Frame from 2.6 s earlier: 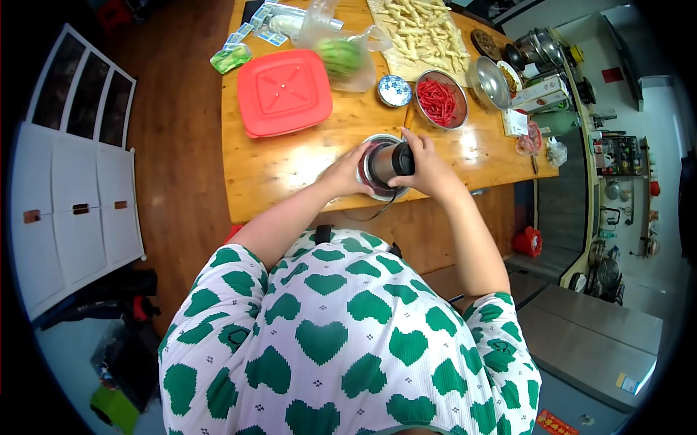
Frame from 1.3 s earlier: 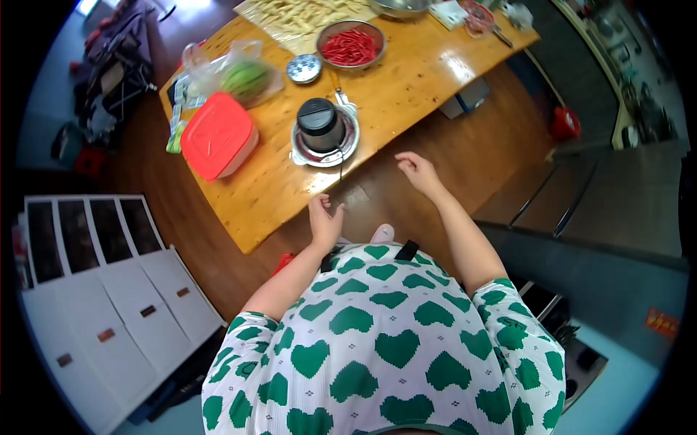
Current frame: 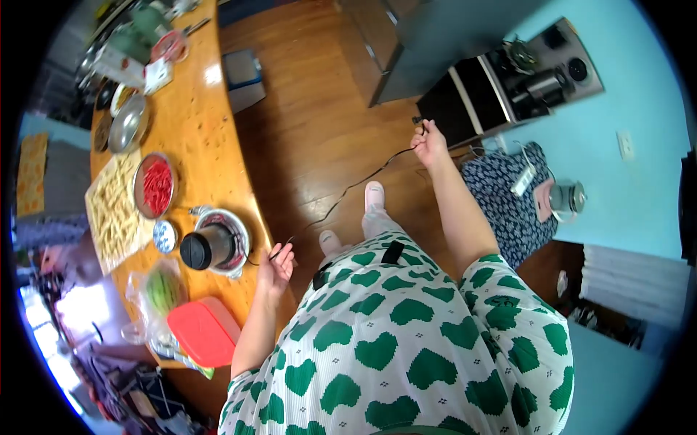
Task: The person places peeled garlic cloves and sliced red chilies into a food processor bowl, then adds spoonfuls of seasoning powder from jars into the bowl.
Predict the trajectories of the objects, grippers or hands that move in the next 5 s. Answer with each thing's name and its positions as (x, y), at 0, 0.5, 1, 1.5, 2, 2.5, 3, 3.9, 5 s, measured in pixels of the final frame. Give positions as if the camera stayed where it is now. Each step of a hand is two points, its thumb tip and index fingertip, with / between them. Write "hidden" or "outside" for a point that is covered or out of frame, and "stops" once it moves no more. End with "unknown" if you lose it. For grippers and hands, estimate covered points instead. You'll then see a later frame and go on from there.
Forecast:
black and steel food processor motor head: (206, 247) (206, 247) (206, 247) (206, 247) (204, 259) (200, 261) (174, 252) (182, 210) outside
black power cord with plug: (348, 189) (425, 186) (450, 171) (367, 232) (257, 321) (258, 325) (258, 325) (258, 325) hidden
steel food processor bowl with clear lid: (222, 241) (222, 241) (222, 241) (222, 241) (222, 241) (223, 250) (225, 249) (200, 265) outside
left hand: (259, 248)/(280, 245) (422, 152)/(408, 156) (451, 142)/(451, 150) (329, 202)/(326, 200) (200, 316)/(188, 318) (245, 270)/(233, 281) (244, 260)/(234, 275) (235, 270)/(226, 288) outside
right hand: (431, 120)/(422, 120) (437, 153)/(438, 152) (461, 183)/(452, 174) (395, 168)/(385, 166) (215, 272)/(169, 261) (214, 251)/(169, 260) (190, 244)/(152, 247) (207, 202)/(173, 190) outside

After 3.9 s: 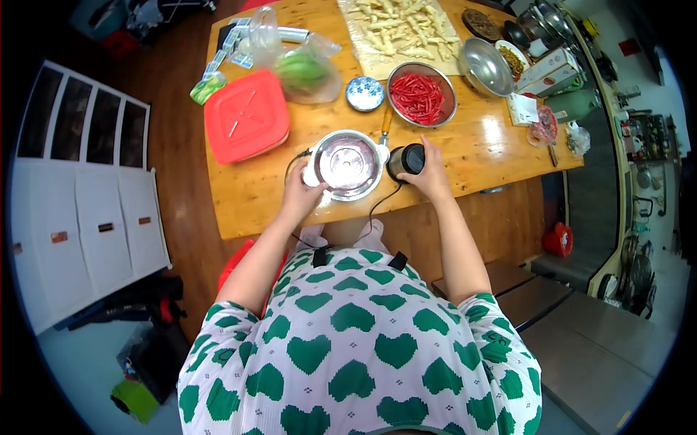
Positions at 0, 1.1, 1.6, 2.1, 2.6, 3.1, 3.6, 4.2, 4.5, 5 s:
black and steel food processor motor head: (407, 161) (608, 244) hidden hidden hidden hidden hidden hidden hidden hidden
steel food processor bowl with clear lid: (346, 165) (613, 261) hidden hidden hidden hidden hidden hidden hidden hidden
glass jar of off-white seasoning with spoon: hidden hidden (622, 104) (622, 104) (622, 104) (622, 104) (621, 103) (639, 100) (644, 104) (647, 104)
glass jar of white seasoning with spoon: hidden hidden (624, 111) (624, 111) (624, 111) (624, 111) (624, 111) (646, 111) (650, 113) (650, 116)
left hand: (325, 186)/(306, 164) (600, 245)/(598, 254) (632, 194)/(631, 198) (634, 163)/(632, 173) (631, 135)/(630, 130) (619, 104)/(620, 97) (620, 106)/(621, 100) (637, 103)/(639, 96) (641, 106)/(645, 99) (649, 102)/(645, 103)
right hand: (401, 174)/(422, 137) (603, 263)/(608, 248) (617, 221)/(618, 215) (633, 202)/(632, 200) (635, 144)/(634, 142) (624, 113)/(623, 119) (621, 108)/(621, 113) (642, 112)/(644, 111) (646, 114)/(649, 113) (647, 117)/(649, 123)

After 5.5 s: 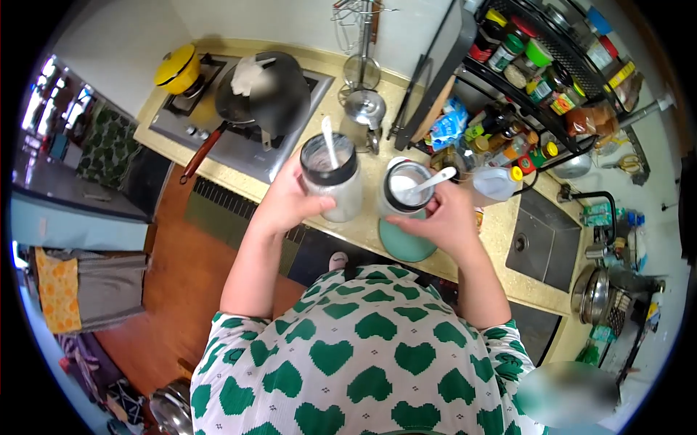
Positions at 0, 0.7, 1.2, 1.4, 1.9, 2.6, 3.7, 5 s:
glass jar of white seasoning with spoon: (406, 189) (362, 204) stops
blue printed seasoning bag: (446, 128) (446, 128) (446, 128) (446, 128) (446, 128) (446, 128) (446, 128) (404, 211)
large dark sauce bottle with gold cap: (457, 161) (457, 161) (457, 161) (457, 161) (458, 160) (451, 170) (489, 185) (489, 185)
translucent plastic jug with yellow cap: (494, 184) (494, 184) (494, 184) (494, 184) (494, 184) (495, 188) (516, 205) (516, 205)
left hand: (336, 204)/(331, 145) (339, 204)/(328, 179) (337, 205)/(321, 168) (344, 204)/(333, 173) (477, 173)/(468, 132) (479, 185)/(484, 144) (485, 193)/(487, 152) (418, 210)/(411, 185)
right hand: (391, 219)/(432, 208) (357, 221)/(370, 202) (381, 220)/(388, 200) (451, 194)/(453, 191) (490, 132)/(483, 129) (519, 188)/(522, 173) (488, 179)/(488, 168) (440, 120)/(448, 117)

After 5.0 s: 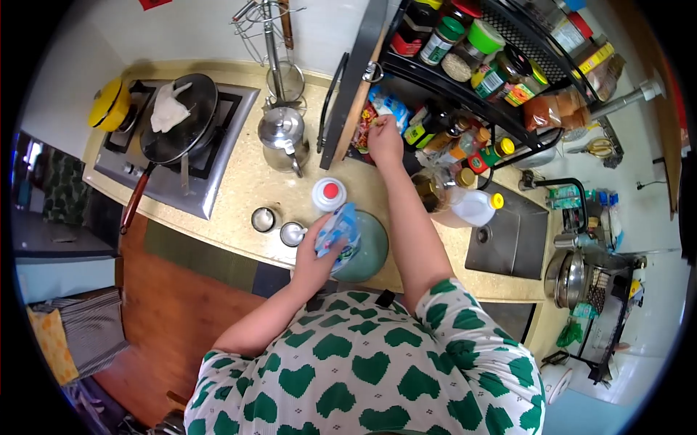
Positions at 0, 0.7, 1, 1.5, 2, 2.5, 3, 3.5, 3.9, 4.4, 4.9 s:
glass jar of off-white seasoning with spoon: (265, 219) (265, 219) (265, 219) (265, 219) (265, 219) (265, 219) (265, 219) (263, 217) (257, 214) (238, 258) (313, 431)
glass jar of white seasoning with spoon: (293, 234) (293, 234) (293, 234) (293, 234) (293, 234) (294, 235) (284, 251) (277, 244) (271, 241) (266, 286) (353, 426)
blue printed seasoning bag: (339, 234) (248, 249) (228, 235) (278, 281) (246, 256) (236, 256) (256, 269) (255, 255) (255, 256) (258, 293) (345, 403)
clear and blue bag of white granules: (389, 110) (397, 141) (383, 222) (222, 253) (233, 257) (231, 254) (247, 267) (252, 250) (251, 249) (244, 301) outside
left hand: (344, 243)/(334, 216) (220, 244)/(235, 237) (198, 232)/(215, 223) (235, 282)/(233, 247) (224, 275)/(211, 247) (227, 271)/(209, 245) (232, 275)/(239, 266) (239, 248)/(250, 242) (243, 247)/(250, 241) (227, 301)/(238, 295) outside
right hand: (371, 127)/(381, 121) (414, 128)/(411, 124) (391, 225)/(392, 197) (206, 229)/(215, 224) (297, 234)/(306, 216) (287, 255)/(311, 219) (294, 265)/(278, 241) (286, 260)/(270, 235) (280, 258)/(265, 230) (284, 297)/(253, 274) (371, 417)/(337, 430)

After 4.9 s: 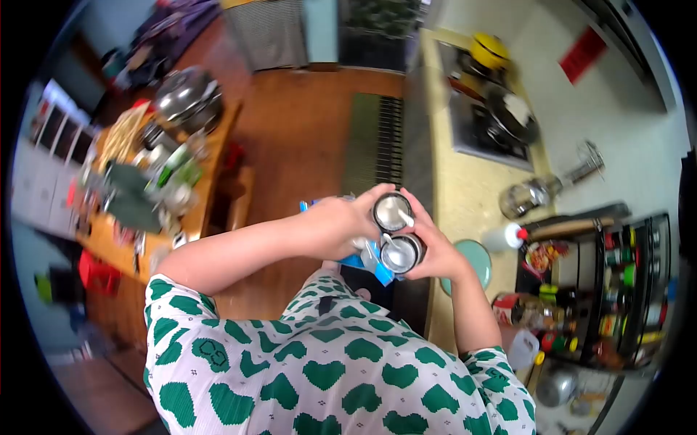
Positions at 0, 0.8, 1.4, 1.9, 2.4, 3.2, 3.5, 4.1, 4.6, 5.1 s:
glass jar of off-white seasoning with spoon: (392, 213) (176, 253) (140, 255) (118, 230) (129, 195) (152, 173) stops
glass jar of white seasoning with spoon: (401, 253) (180, 262) (141, 259) (117, 233) (126, 202) (148, 178) (155, 177) stops
blue printed seasoning bag: (363, 259) (186, 278) (150, 275) (124, 248) (128, 213) (147, 186) (148, 185) (149, 191) (167, 181) (165, 174)
clear and blue bag of white granules: (372, 259) (191, 271) (154, 268) (128, 243) (133, 211) (152, 188) (153, 186) (153, 196) (171, 186) (173, 191)
left hand: (354, 246)/(372, 248) (174, 277)/(175, 270) (141, 272)/(139, 265) (116, 245)/(117, 239) (123, 208)/(124, 205) (144, 181)/(146, 179) (143, 180)/(145, 178) (144, 191)/(143, 187) (160, 180)/(164, 168) (148, 192)/(150, 186)
right hand: (402, 273)/(395, 237) (191, 269)/(180, 260) (149, 263)/(143, 258) (124, 236)/(120, 232) (130, 209)/(130, 201) (150, 186)/(151, 177) (157, 185)/(159, 175) (159, 178)/(167, 170) (159, 186)/(166, 180) (165, 188)/(166, 179)

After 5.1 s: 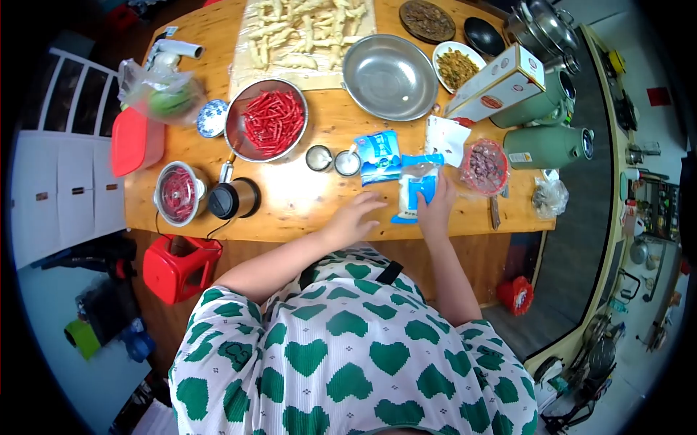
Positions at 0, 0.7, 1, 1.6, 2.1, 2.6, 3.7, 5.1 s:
steel food processor bowl with clear lid: (180, 194) (180, 194) (180, 194) (180, 194) (180, 194) (180, 194) (175, 197) (195, 207)
glass jar of white seasoning with spoon: (347, 163) (349, 190) (194, 224) (131, 231) (125, 229) (126, 221) (139, 221) (135, 207)
left hand: (376, 223)/(384, 202) (286, 231)/(277, 194) (211, 243)/(185, 201) (139, 241)/(123, 222) (133, 237)/(119, 219) (134, 231)/(122, 212) (146, 232)/(135, 209) (142, 217)/(132, 196)
right hand: (422, 192)/(443, 171) (332, 209)/(365, 146) (191, 251)/(189, 176) (172, 227)/(161, 205) (174, 228)/(163, 215) (175, 230)/(165, 216) (162, 225)/(154, 201) (167, 189)/(171, 181)

